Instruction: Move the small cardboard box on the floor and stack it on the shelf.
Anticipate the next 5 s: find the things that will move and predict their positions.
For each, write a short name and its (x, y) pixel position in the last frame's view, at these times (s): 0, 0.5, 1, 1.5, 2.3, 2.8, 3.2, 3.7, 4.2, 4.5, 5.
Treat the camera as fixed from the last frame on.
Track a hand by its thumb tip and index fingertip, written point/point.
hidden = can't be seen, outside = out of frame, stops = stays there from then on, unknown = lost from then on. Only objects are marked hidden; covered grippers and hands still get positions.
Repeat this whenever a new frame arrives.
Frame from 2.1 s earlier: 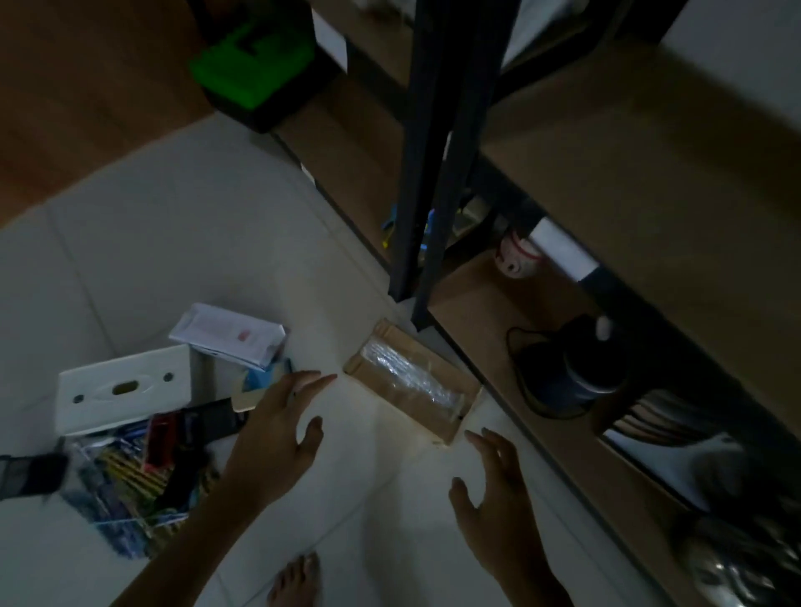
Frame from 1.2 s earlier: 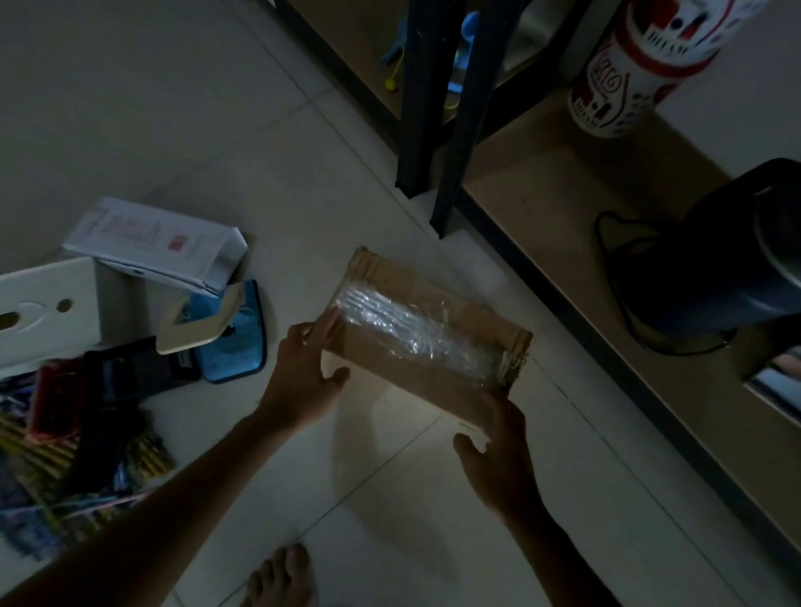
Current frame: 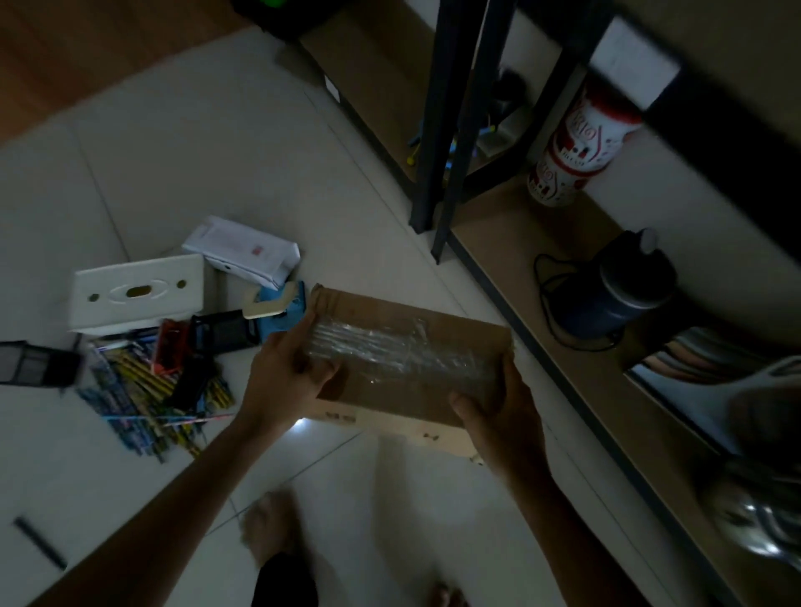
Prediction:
small taped cardboard box: (407, 369) (469, 392) hidden hidden hidden hidden hidden hidden hidden hidden hidden
left hand: (348, 353)/(334, 315) (85, 320)/(142, 189) unknown
right hand: (448, 394)/(506, 342) outside unknown

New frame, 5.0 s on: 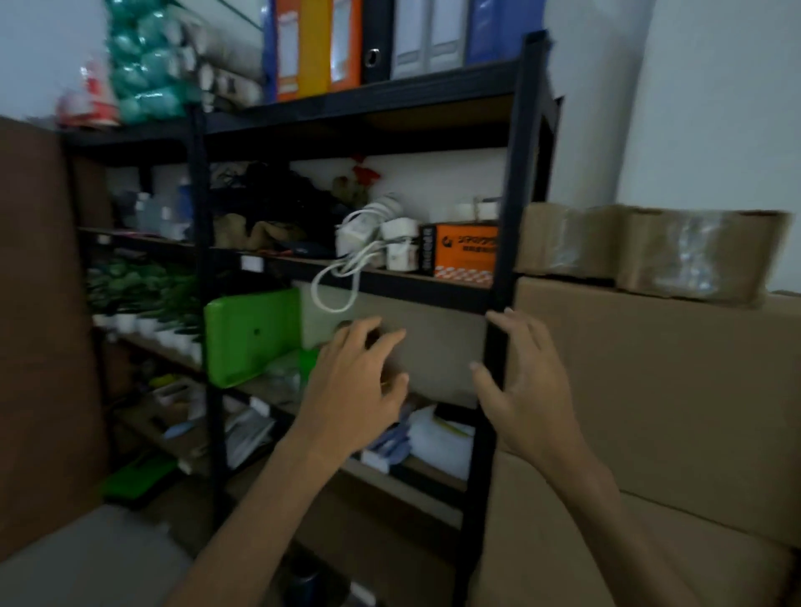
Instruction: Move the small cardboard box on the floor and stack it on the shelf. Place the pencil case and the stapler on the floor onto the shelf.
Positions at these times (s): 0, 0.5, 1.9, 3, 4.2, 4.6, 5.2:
left hand: (408, 368)/(405, 321) (19, 487)/(35, 438) outside outside outside outside outside
right hand: (470, 359)/(486, 313) (85, 472)/(92, 414) outside outside outside outside outside

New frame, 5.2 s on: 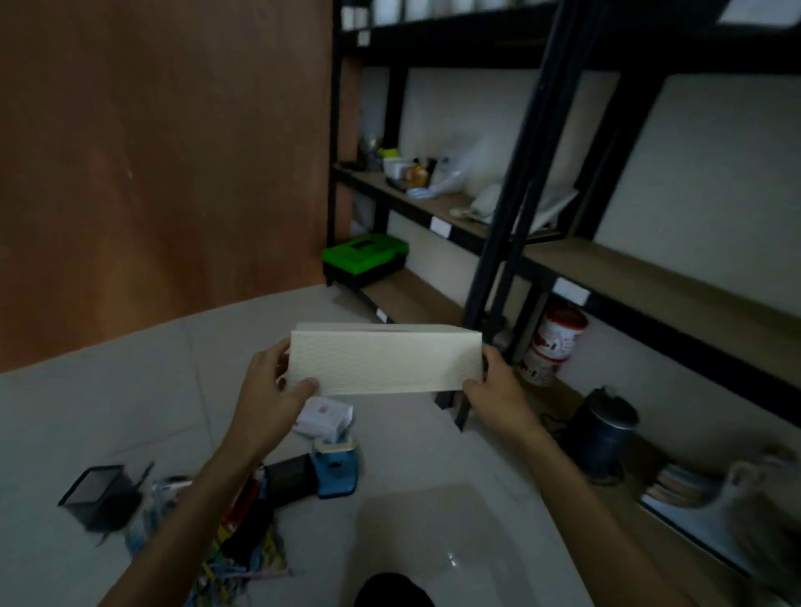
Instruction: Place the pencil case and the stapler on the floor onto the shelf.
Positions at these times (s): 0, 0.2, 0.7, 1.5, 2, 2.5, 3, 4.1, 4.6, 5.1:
cream plastic tissue box: (386, 359) (461, 317) (558, 263) (604, 243) stops
white first aid box with red cross: (324, 417) (324, 417) (324, 417) (324, 417) (324, 417) (324, 417) (324, 417) (304, 401) (310, 399) (379, 390)
left hand: (311, 380)/(305, 338) (388, 340)/(374, 292) (509, 282)/(485, 235) (587, 267)/(577, 233) (584, 268)/(578, 234) (441, 326)/(435, 302) (311, 392)/(301, 375) (300, 413)/(291, 407) (310, 377)/(313, 389) (367, 388)/(372, 388)
right hand: (469, 382)/(470, 342) (556, 351)/(556, 306) (642, 283)/(654, 258) (591, 243)/(620, 228) (596, 257)/(624, 234) (443, 324)/(445, 301) (353, 385)/(357, 373) (318, 403)/(327, 403) (321, 422)/(317, 397) (381, 406)/(398, 373)

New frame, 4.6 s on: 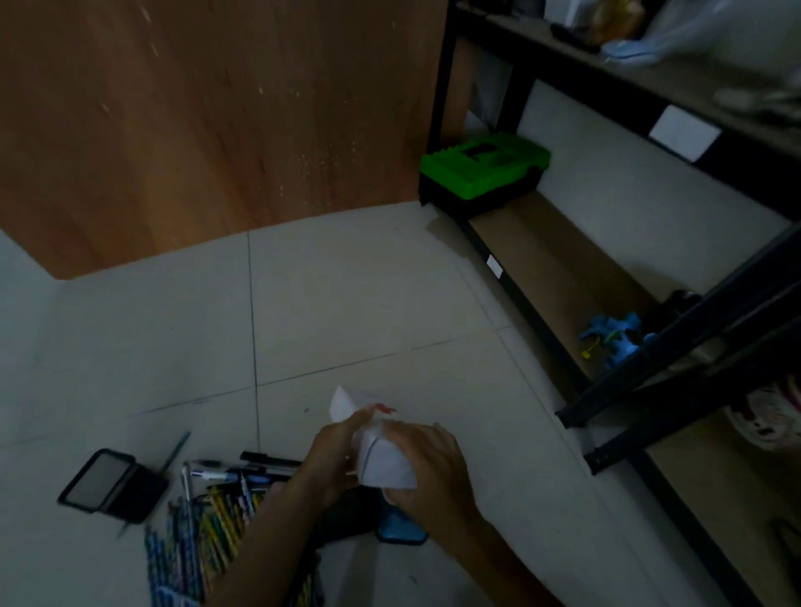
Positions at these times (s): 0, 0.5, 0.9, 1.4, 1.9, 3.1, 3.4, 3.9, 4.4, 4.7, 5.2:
white first aid box with red cross: (373, 441) (525, 592) hidden hidden hidden outside stops
blue hole punch with cream handle: (400, 526) (400, 526) (400, 526) (400, 526) (400, 526) (400, 526) (400, 526) (400, 526) (404, 498) (407, 537) outside
left hand: (376, 409)/(379, 427) (496, 590)/(502, 555) unknown
right hand: (388, 484)/(385, 436) outside/(586, 577) unknown

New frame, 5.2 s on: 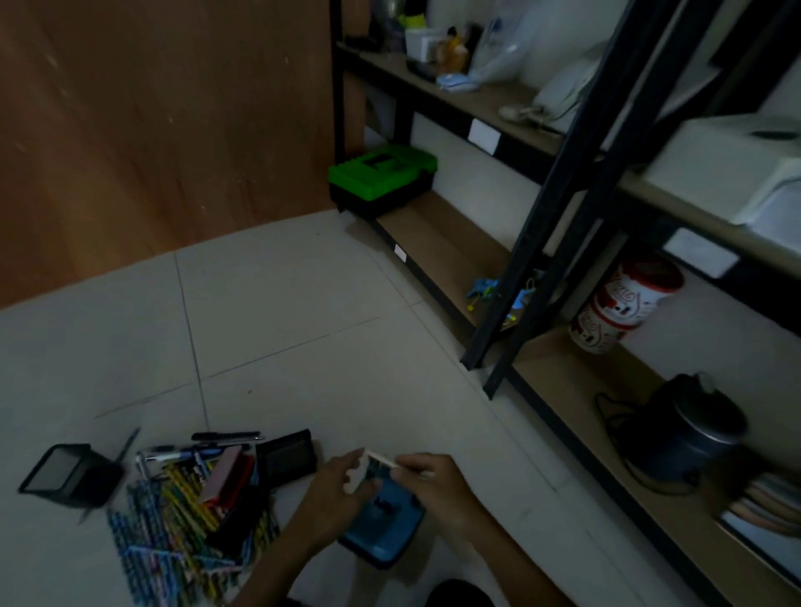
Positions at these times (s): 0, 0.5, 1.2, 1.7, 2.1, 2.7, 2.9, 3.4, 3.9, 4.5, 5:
blue hole punch with cream handle: (380, 513) (517, 469) outside outside outside outside outside outside stops
left hand: (381, 475)/(365, 447) (533, 553)/(502, 466) outside outside outside outside outside outside (393, 389)/(388, 358) (219, 479)/(214, 461) (230, 482)/(210, 464)
right hand: (389, 472)/(387, 466) (579, 442)/(566, 451) outside outside outside outside outside outside (486, 391)/(481, 347) (304, 439)/(302, 415) (283, 477)/(272, 425)

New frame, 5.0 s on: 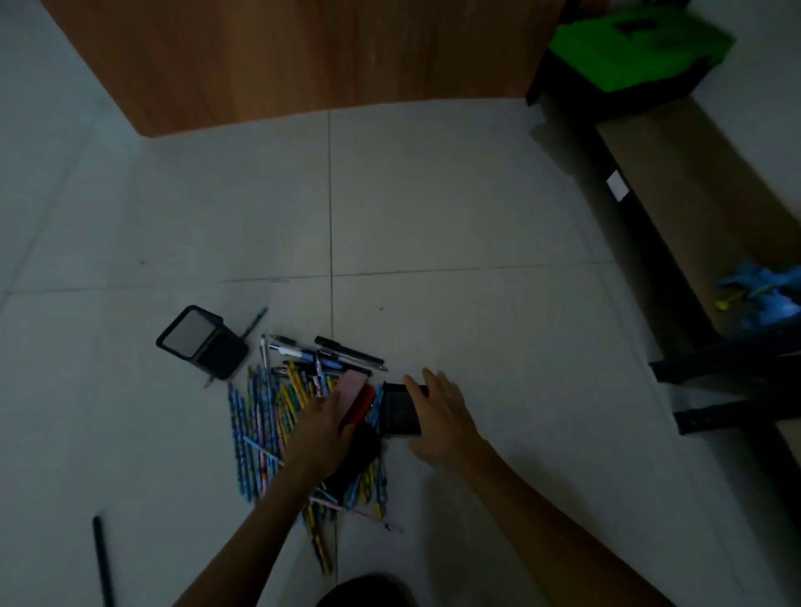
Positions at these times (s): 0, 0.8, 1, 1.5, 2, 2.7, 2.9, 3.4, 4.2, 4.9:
small red hole punch: (354, 398) (283, 420) (265, 448) (273, 489) outside hidden hidden hidden hidden hidden
small black hole punch: (354, 458) (341, 469) (337, 473) (380, 514) outside hidden hidden hidden hidden hidden
left hand: (352, 419)/(332, 386) (276, 436)/(273, 419) (255, 469)/(255, 449) (265, 510)/(271, 494) outside unknown
right hand: (408, 436)/(408, 369) (373, 475)/(351, 454) (365, 477)/(351, 462) (383, 509)/(396, 523) outside unknown

